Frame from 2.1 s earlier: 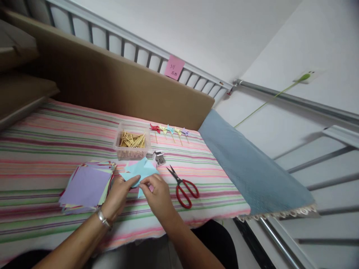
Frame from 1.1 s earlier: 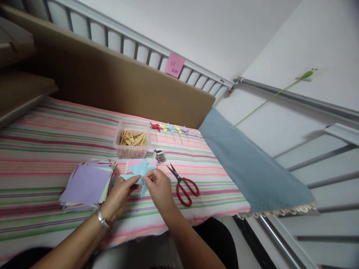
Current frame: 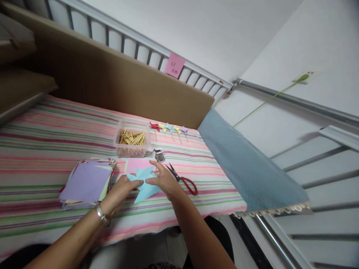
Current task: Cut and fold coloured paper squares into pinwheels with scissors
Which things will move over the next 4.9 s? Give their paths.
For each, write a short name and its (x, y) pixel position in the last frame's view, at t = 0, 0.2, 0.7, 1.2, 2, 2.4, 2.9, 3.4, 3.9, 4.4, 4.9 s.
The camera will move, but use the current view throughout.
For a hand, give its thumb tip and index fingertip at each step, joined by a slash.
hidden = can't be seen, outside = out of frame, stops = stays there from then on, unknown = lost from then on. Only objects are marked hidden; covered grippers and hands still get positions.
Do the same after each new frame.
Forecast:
light blue paper pinwheel: (145, 183) (145, 181) (142, 178) (138, 176) (142, 178) (141, 179) (142, 180) (147, 189) (147, 190) (151, 181) (144, 179)
left hand: (145, 180)/(146, 178) (145, 178)/(148, 176) (143, 175)/(145, 172) (140, 173)/(137, 176) (142, 179)/(143, 177) (144, 180)/(144, 180) (144, 181)/(143, 182) (143, 192)/(143, 195) (143, 193)/(145, 195) (144, 175)/(146, 170) (146, 177)/(150, 174)
right hand: (145, 181)/(149, 162) (146, 178)/(149, 161) (145, 175)/(151, 160) (156, 190)/(148, 181) (146, 182)/(145, 183) (147, 182)/(146, 182) (146, 183)/(146, 182) (147, 191)/(150, 165) (149, 192)/(146, 168) (153, 179)/(155, 164) (148, 177)/(153, 162)

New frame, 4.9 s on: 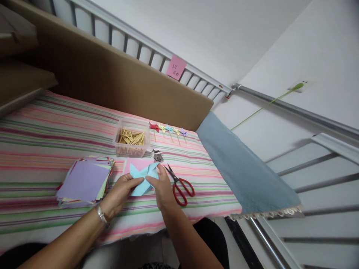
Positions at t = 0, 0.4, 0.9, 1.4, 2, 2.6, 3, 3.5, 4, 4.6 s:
light blue paper pinwheel: (144, 179) (140, 177) (139, 176) (139, 176) (140, 180) (140, 182) (141, 183) (145, 190) (151, 184) (146, 183)
right hand: (147, 177)/(152, 162) (146, 181)/(153, 165) (152, 188)/(147, 176) (147, 190)/(142, 189) (147, 183)/(144, 184) (148, 183)/(146, 183) (149, 183)/(150, 172) (149, 194)/(143, 172) (154, 184)/(154, 168) (149, 181)/(153, 164)

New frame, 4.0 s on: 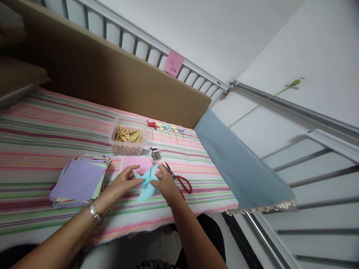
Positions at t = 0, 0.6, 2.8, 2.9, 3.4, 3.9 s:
light blue paper pinwheel: (148, 182) (143, 181) (136, 177) (136, 177) (138, 181) (139, 182)
left hand: (144, 179)/(142, 167) (145, 179)/(149, 176) (138, 176)/(138, 174) (138, 176)/(138, 174) (141, 180)/(142, 181) (142, 181)/(143, 182)
right hand: (151, 182)/(151, 166) (146, 179)/(150, 162) (151, 192)/(140, 185) (148, 191)/(141, 188) (144, 186)/(143, 185) (144, 185)/(144, 185)

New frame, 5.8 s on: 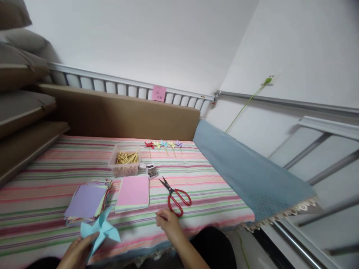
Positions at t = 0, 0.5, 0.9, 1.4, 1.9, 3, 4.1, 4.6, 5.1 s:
light blue paper pinwheel: (120, 186) (113, 179) (117, 176) (115, 175) (113, 173) (111, 174) (117, 178) (118, 179) (122, 181)
small metal pin: hidden hidden hidden hidden (149, 181) hidden (137, 187) (137, 188) (130, 181)
right hand: (156, 216)/(156, 215) (160, 190)/(157, 192) (150, 174)/(152, 174) (149, 175)/(150, 175) (144, 193)/(142, 193) (140, 192)/(137, 192) (143, 192)/(139, 191) (142, 188)/(139, 188) (135, 182)/(133, 184)

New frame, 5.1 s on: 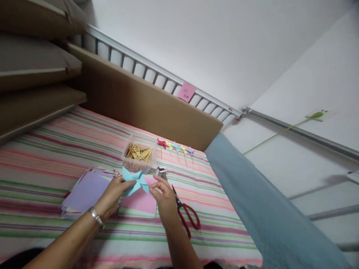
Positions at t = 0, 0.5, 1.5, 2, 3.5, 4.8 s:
light blue paper pinwheel: (137, 182) (139, 186) (140, 187) (142, 190) stops
left hand: (138, 181)/(139, 180) (143, 186)/(144, 184) (144, 188)/(146, 186) (144, 191)/(144, 191) (145, 191)/(147, 187) (147, 191)/(149, 187)
right hand: (153, 189)/(150, 190) (145, 191)/(142, 190) (146, 191)/(144, 191) (146, 191)/(146, 192) stops

